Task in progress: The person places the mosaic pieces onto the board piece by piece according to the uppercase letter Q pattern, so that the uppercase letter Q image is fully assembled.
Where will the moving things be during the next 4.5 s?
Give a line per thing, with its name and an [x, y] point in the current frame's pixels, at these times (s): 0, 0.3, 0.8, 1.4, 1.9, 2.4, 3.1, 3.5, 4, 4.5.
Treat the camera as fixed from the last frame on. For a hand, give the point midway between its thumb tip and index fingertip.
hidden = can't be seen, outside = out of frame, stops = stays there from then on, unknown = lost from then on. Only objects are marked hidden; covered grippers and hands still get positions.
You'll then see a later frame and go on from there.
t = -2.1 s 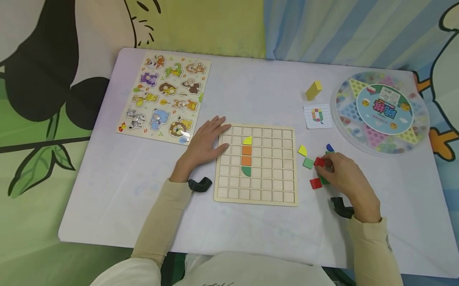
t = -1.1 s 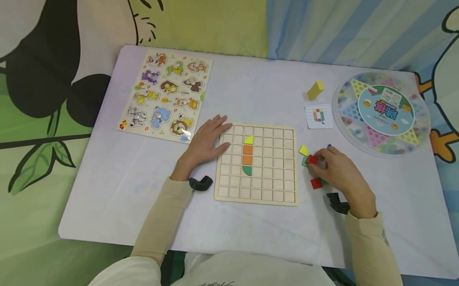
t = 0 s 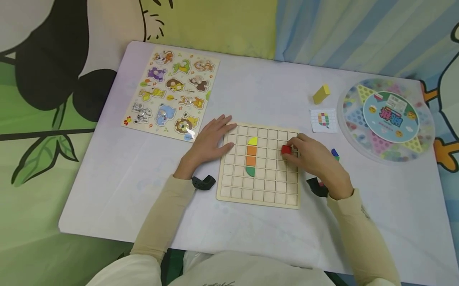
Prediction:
red square mosaic tile: [286, 150] [272, 143] [262, 142] stops
right hand: [285, 153] [272, 146] [262, 145] [262, 145] [262, 147] [262, 146] [265, 152] [287, 152] [310, 155] [307, 156]

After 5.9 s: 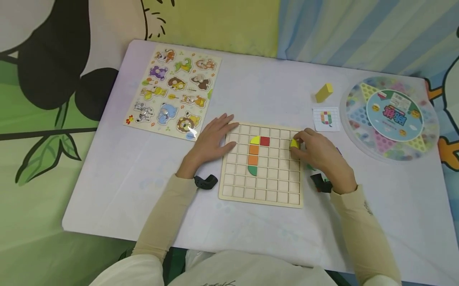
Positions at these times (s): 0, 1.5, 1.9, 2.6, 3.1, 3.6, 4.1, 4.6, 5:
yellow quarter-circle mosaic tile: [295, 144] [274, 143] stops
green square mosaic tile: [311, 167] [311, 167] [311, 167] [311, 167] [311, 167] [313, 165] [313, 162] [293, 155] [277, 153]
right hand: [293, 146] [272, 144] [273, 145] [297, 151] [313, 160] [314, 168] [313, 165] [292, 158] [277, 155]

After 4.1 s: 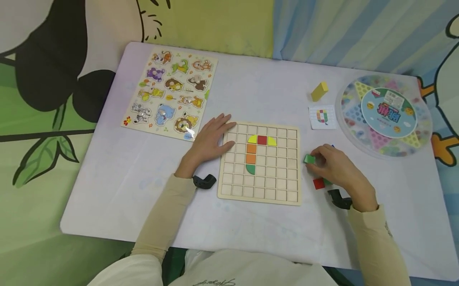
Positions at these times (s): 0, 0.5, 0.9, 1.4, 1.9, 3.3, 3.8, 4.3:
green square mosaic tile: [310, 160] [290, 153] [275, 152] stops
right hand: [310, 163] [290, 157] [275, 154] [272, 153] [271, 153] [319, 163] [330, 175] [328, 184]

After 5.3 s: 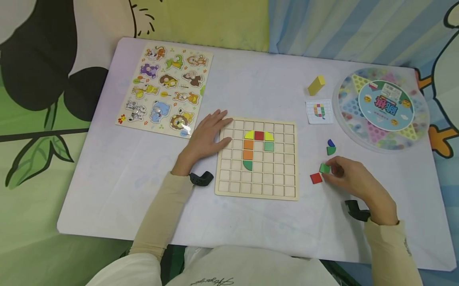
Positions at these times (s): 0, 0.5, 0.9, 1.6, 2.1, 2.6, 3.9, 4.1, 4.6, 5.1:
green square mosaic tile: [325, 168] [320, 165] [311, 162] [281, 158] [272, 157] stops
right hand: [324, 173] [322, 169] [311, 165] [281, 162] [271, 160] [269, 160] [288, 163] [298, 162] [330, 155] [333, 153]

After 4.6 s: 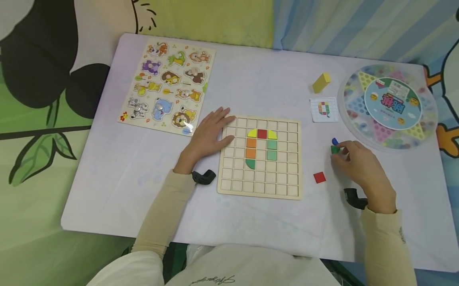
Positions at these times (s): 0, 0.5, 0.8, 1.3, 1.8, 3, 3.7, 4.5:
green quarter-circle mosaic tile: [335, 149] [335, 149] [335, 149] [328, 152] [324, 153] [316, 153] [315, 155] [291, 161]
right hand: [334, 154] [337, 152] [336, 154] [328, 157] [324, 156] [314, 155] [316, 158] [291, 165]

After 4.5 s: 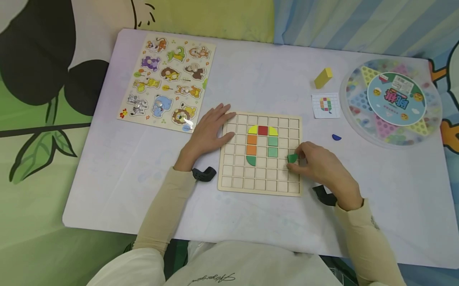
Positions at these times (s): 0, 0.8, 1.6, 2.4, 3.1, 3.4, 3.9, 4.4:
green quarter-circle mosaic tile: [292, 158] [272, 162] stops
red square mosaic tile: [321, 174] [321, 174] [321, 174] [321, 174] [321, 174] [321, 172] [322, 169] [320, 165]
right hand: [292, 162] [272, 167] [271, 167] [311, 161] [320, 175] [320, 174] [322, 172] [321, 168]

